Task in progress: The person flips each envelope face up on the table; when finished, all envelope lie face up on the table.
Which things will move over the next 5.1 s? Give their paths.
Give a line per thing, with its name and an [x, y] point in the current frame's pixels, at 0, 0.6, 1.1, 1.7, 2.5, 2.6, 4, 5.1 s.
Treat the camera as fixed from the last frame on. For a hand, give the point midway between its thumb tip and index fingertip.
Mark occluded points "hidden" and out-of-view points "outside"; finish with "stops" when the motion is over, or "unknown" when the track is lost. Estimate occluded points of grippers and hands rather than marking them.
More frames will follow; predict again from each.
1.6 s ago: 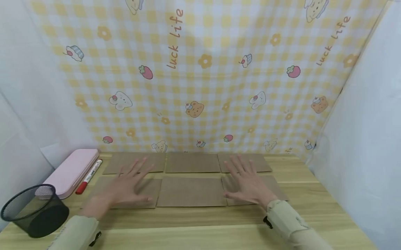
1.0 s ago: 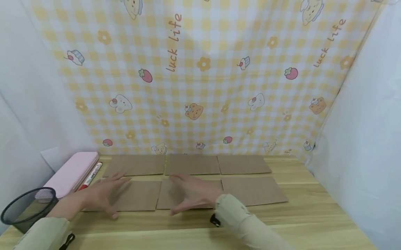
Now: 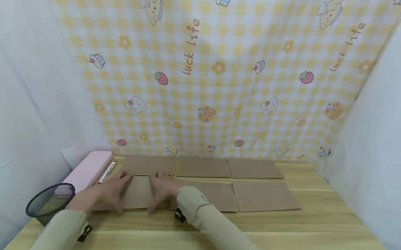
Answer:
brown paper envelope: [136, 192] [140, 186] [154, 193] [159, 193] [169, 180] [170, 181] [133, 193] [135, 196]
left hand: [125, 195] [133, 189] [146, 195] [153, 194] [139, 201] [141, 196] [116, 189] [125, 171]
right hand: [145, 195] [176, 206] [190, 209] [190, 199] [199, 181] [198, 183] [152, 200] [167, 168]

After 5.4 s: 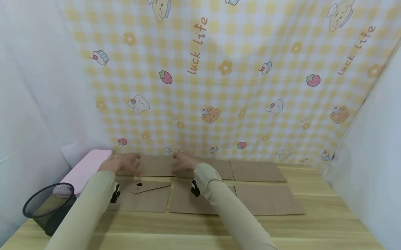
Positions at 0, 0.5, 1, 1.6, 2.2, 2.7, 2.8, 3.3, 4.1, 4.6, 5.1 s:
brown paper envelope: [149, 166] [149, 166] [149, 166] [152, 165] [159, 158] [181, 172] [183, 173] [190, 183] [201, 183] [209, 168] [205, 162]
left hand: [138, 168] [142, 166] [143, 167] [143, 167] [150, 160] [166, 171] [166, 173] [173, 183] [184, 183] [168, 183] [174, 169]
right hand: [169, 166] [160, 169] [162, 173] [160, 166] [171, 159] [195, 176] [202, 182] [218, 213] [225, 185] [231, 178] [222, 176]

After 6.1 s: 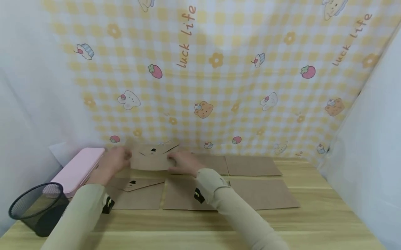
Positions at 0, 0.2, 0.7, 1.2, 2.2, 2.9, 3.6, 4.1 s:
brown paper envelope: [150, 157] [145, 160] [139, 165] stops
brown paper envelope: [195, 194] [195, 194] [195, 194] [195, 194] [203, 193] [199, 179] [196, 181] [199, 178]
left hand: [125, 159] [120, 164] [120, 169] unknown
right hand: [164, 165] [156, 170] [154, 172] [185, 164] [216, 193] [222, 189] [220, 190] [222, 183]

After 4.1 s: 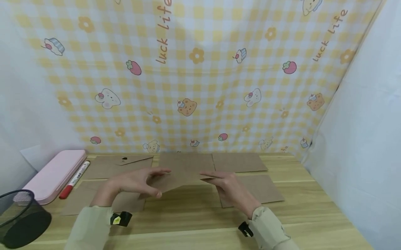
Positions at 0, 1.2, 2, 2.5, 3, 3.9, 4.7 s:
brown paper envelope: [182, 178] [187, 177] [188, 189] [186, 192] stops
left hand: [163, 183] [159, 172] [161, 183] [160, 187] [160, 189] [165, 164] [173, 164]
right hand: [206, 182] [212, 175] [207, 180] [204, 182] [208, 174] [204, 167] [195, 164]

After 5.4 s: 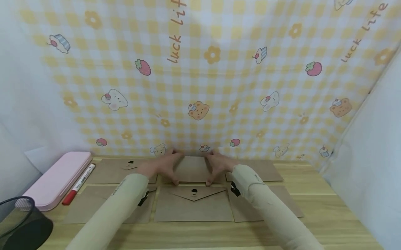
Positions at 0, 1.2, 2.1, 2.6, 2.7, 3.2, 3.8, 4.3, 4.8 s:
brown paper envelope: [193, 169] [197, 179] [202, 185] [206, 178] [205, 178] [199, 174] [196, 171] [197, 173] [197, 177]
left hand: [179, 168] [174, 177] [165, 176] [168, 180] [167, 177] [168, 170] [171, 167] [170, 172] [169, 170]
right hand: [202, 169] [227, 203] [231, 192] [231, 185] [232, 185] [221, 172] [214, 170] [213, 170] [222, 174]

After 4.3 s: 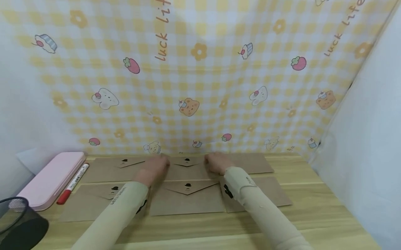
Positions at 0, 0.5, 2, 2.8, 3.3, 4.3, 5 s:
brown paper envelope: [257, 194] [257, 194] [253, 194] [253, 194] [235, 170] [244, 179] [245, 180]
left hand: [164, 168] [162, 167] [232, 199] [232, 193] [209, 171] [211, 176] [193, 171]
right hand: [205, 165] [214, 168] [262, 195] [265, 195] [274, 204] [272, 193] [280, 196]

